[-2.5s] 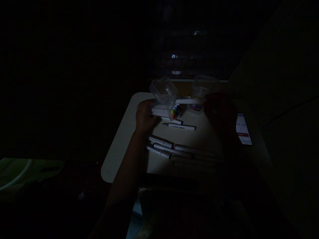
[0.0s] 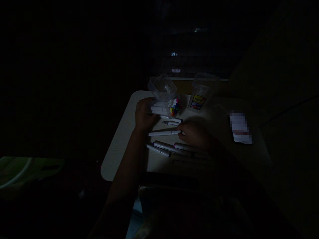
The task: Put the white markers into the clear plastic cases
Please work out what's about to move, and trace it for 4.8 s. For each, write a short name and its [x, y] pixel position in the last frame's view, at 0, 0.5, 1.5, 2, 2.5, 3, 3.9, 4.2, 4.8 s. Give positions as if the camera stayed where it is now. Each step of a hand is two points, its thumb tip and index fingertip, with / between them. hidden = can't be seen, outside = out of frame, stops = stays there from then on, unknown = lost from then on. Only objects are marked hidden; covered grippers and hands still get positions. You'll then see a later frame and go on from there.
white marker: [165, 133] [176, 127] [195, 105] [196, 102] [195, 100] [195, 99] [190, 100] [187, 103] hidden
right hand: [180, 133]/[178, 133] [186, 124]/[182, 121] [217, 99]/[219, 91] [222, 97]/[223, 88] [223, 97]/[225, 87] [222, 97]/[224, 87] [206, 102]/[207, 97] [197, 107]/[198, 105] [197, 108]/[193, 105]

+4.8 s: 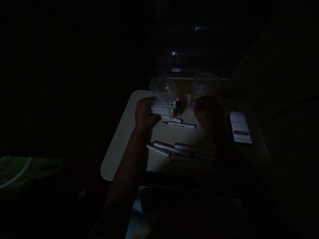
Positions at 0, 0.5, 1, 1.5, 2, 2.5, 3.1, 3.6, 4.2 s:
white marker with pink ends: [194, 149] [194, 149] [194, 149] [191, 146] [193, 129] [195, 114] [194, 99] [185, 104] hidden
right hand: [197, 108]/[193, 105] [188, 122]/[186, 120] [187, 142]/[185, 137] [180, 144]/[177, 142] [187, 130]/[181, 125] [208, 106]/[204, 99] [212, 101]/[213, 94] [192, 109]/[191, 106] [189, 115]/[185, 115]

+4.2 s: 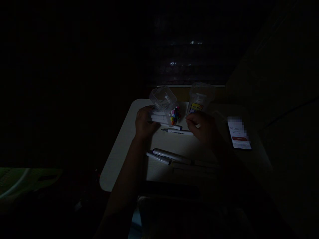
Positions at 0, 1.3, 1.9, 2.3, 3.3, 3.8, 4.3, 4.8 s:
clear plastic case full of markers: [163, 114] [164, 114] [164, 114] [163, 114] [163, 113] [156, 107] [148, 102] [153, 104]
white marker with purple ends: [172, 157] [179, 137] [197, 111] [187, 111] hidden hidden hidden hidden
right hand: [188, 123]/[184, 122] [186, 136]/[182, 134] [212, 105]/[213, 100] [205, 109]/[205, 101] [198, 115]/[195, 112] [198, 116]/[194, 113] [196, 117]/[192, 114] [188, 116]/[186, 113]

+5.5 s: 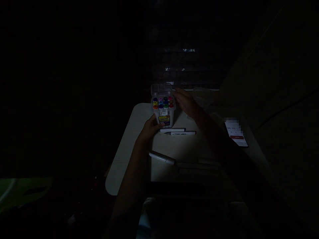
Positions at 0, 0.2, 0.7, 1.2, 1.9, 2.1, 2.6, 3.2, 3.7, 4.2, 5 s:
right hand: [171, 91]/[170, 88] [170, 92]/[172, 83] [165, 102]/[161, 85] [169, 106]/[158, 100] [165, 116]/[159, 101] [164, 114]/[160, 101] [164, 114]/[161, 101] [162, 112]/[163, 101] [162, 113]/[163, 102] [163, 117]/[162, 101] [164, 113]/[161, 100]

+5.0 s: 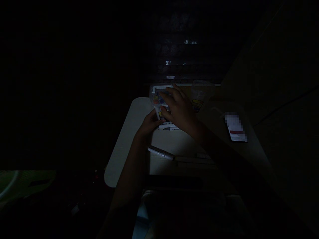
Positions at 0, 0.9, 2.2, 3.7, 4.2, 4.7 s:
clear plastic case full of markers: [162, 105] [162, 105] [167, 100] [169, 96] stops
white marker with green end: [161, 153] [161, 153] [161, 153] [162, 132] [173, 133] [183, 136]
white marker with blue end: [170, 125] [170, 125] [170, 125] [175, 123] [191, 124] [196, 127]
white marker with pointed grey tip: [174, 129] [174, 129] [174, 129] [184, 126] [187, 127] [199, 130]
left hand: [167, 121]/[164, 110] [166, 122]/[164, 111] [165, 117]/[159, 108] [147, 107]/[149, 106] unknown
right hand: [162, 107]/[159, 93] [165, 102]/[158, 93] [172, 97]/[163, 85] [164, 139]/[163, 125] [189, 132]/[179, 125] [202, 123]/[199, 119]

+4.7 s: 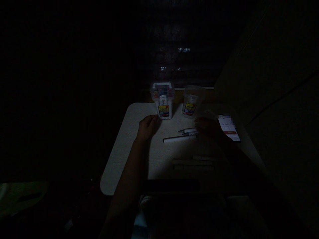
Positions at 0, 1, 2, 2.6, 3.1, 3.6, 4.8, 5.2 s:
mostly empty clear plastic case: [192, 102] [183, 113] [170, 115] [168, 114] [169, 117] [169, 119] stops
white marker with blue end: [190, 130] [190, 130] [192, 124] [191, 120] [190, 112] [182, 120] [167, 125] [167, 126]
left hand: [157, 118]/[158, 117] [168, 131]/[164, 115] [169, 130]/[164, 117] [168, 130]/[163, 118] [167, 132]/[163, 119] [163, 132]/[161, 118] [164, 130]/[157, 118] [164, 130]/[157, 118]
right hand: [196, 126]/[194, 122] [186, 123]/[188, 106] [188, 128]/[183, 128] unknown

